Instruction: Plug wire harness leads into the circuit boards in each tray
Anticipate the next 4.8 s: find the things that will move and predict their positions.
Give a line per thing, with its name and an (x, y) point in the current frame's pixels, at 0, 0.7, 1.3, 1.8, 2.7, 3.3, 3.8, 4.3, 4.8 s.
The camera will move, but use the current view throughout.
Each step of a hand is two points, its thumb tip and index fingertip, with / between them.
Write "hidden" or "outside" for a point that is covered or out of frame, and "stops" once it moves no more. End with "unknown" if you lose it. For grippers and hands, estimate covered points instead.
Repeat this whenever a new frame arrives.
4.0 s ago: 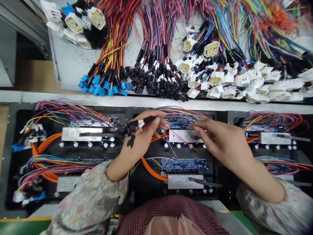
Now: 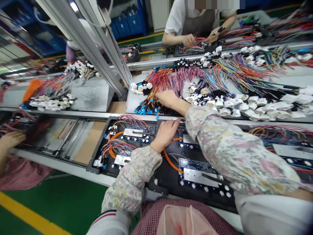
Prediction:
wire harness with blue connector: (156, 100) (193, 139) (171, 124) (166, 124) (164, 123) (161, 125) stops
left hand: (174, 127)/(179, 118) (192, 136)/(199, 134) (175, 121)/(174, 121) (169, 120)/(168, 119) (167, 121)/(167, 120) (162, 121)/(163, 120) stops
right hand: (159, 97)/(159, 95) (199, 144)/(200, 154) (230, 128)/(232, 133) (206, 134)/(204, 135) (188, 134)/(187, 133) (174, 129)/(173, 130) stops

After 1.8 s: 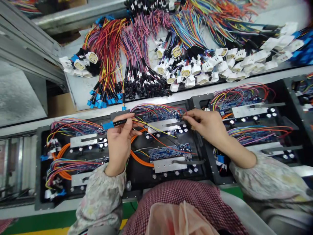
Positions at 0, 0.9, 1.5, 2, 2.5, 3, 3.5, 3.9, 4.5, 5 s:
wire harness with blue connector: (133, 121) (132, 122) (132, 122) (132, 121) (132, 121) (132, 120) (131, 121) (127, 119) (126, 121) (129, 122)
left hand: (133, 118)/(133, 115) (131, 120)/(132, 117) (125, 121)/(126, 117) (126, 120)/(127, 118) (126, 121)/(127, 118) (125, 121)/(127, 118) (125, 121)/(126, 117) (124, 119)/(124, 115) (125, 118)/(125, 115) (125, 122)/(128, 122)
right hand: (185, 117)/(183, 118) (165, 126)/(163, 123) (147, 121)/(147, 121) (149, 121)/(147, 119) (148, 121)/(148, 120) (149, 122)/(148, 122) (145, 128)/(148, 125) (183, 124)/(194, 131) (189, 116)/(189, 114) (192, 117)/(198, 122)

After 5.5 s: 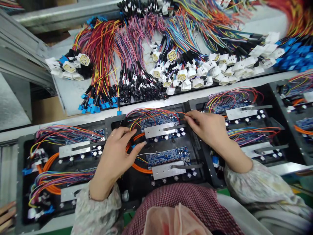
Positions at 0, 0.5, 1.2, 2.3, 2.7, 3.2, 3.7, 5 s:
wire harness with blue connector: (134, 124) (133, 125) (134, 126) (53, 184) hidden hidden hidden hidden
wire harness with white and yellow connector: hidden hidden hidden hidden hidden (246, 36) outside (162, 163)
black tray with two circuit boards: (160, 150) (160, 150) (160, 150) (103, 179) (17, 195) stops
black tray with two circuit boards: (247, 133) (247, 133) (247, 133) (199, 175) (103, 167) stops
black tray with two circuit boards: (299, 116) (299, 116) (299, 116) (283, 137) (186, 144) stops
left hand: (144, 143)/(138, 132) (142, 142)/(137, 133) (141, 143)/(137, 134) (199, 229)/(198, 208) (191, 194)/(191, 169) (171, 184)/(187, 166) (184, 189)/(191, 175) (174, 175)/(177, 165)
right hand: (187, 117)/(187, 117) (186, 116)/(186, 115) (184, 119)/(183, 116) (243, 160)/(240, 165) (199, 154)/(192, 147) (242, 29)/(242, 31) outside/(255, 98) (196, 150)/(194, 148)

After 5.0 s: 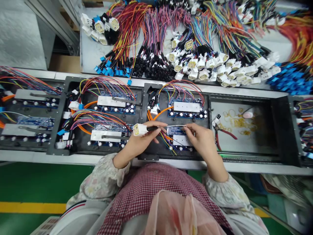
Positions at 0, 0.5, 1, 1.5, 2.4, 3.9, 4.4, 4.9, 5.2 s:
left hand: (163, 130)/(167, 125) (161, 129)/(166, 126) (160, 128)/(165, 125) (159, 126)/(163, 125) stops
right hand: (185, 128)/(183, 128) (183, 129)/(181, 129) (182, 128)/(180, 129) (174, 131)/(171, 131) (171, 132)/(168, 132) (176, 132)/(174, 132) (172, 133)/(171, 133) (171, 139)/(171, 135) (174, 132)/(172, 131)

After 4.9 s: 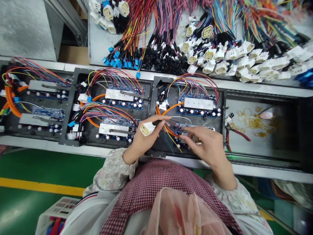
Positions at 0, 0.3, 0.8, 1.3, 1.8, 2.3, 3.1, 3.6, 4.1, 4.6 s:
wire harness with white and yellow connector: (159, 123) (160, 123) (160, 122) (160, 122) (159, 121) (158, 122) (162, 120) (143, 119) stops
multicolored wire harness with white connectors: hidden hidden hidden hidden hidden hidden hidden (219, 7) outside (174, 146)
left hand: (167, 121)/(171, 119) (169, 122)/(173, 119) (168, 121)/(173, 118) (169, 120)/(171, 117) (168, 120)/(170, 118) (166, 121)/(169, 120) (157, 126)/(163, 118) (131, 124)/(148, 111) (136, 123)/(144, 113) (153, 122)/(168, 136)
right hand: (180, 136)/(180, 132) (183, 129)/(181, 128) (180, 129)/(178, 129) (185, 130)/(182, 129) (181, 131)/(178, 131) (185, 130)/(182, 129) (181, 131)/(179, 131) (213, 12)/(209, 16) outside (191, 159)/(188, 156)

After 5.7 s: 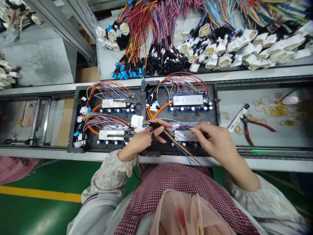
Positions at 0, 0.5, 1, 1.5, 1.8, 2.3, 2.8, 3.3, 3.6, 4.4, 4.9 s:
left hand: (168, 128)/(171, 127) (166, 126)/(168, 126) (165, 122)/(166, 122) (168, 122)/(168, 122) (168, 122)/(169, 121) (168, 121)/(169, 118) (169, 122)/(171, 122) (167, 120)/(168, 119) (169, 123)/(168, 121) (167, 121)/(169, 121) (169, 118)/(170, 116)
right hand: (190, 131)/(190, 137) (180, 124)/(177, 125) (205, 127)/(209, 132) (205, 126)/(203, 125) (201, 128)/(202, 126) (205, 124)/(204, 124) (203, 126)/(202, 126) (182, 126)/(180, 126) (181, 126)/(179, 126) (185, 136)/(189, 136) (200, 125)/(197, 125)

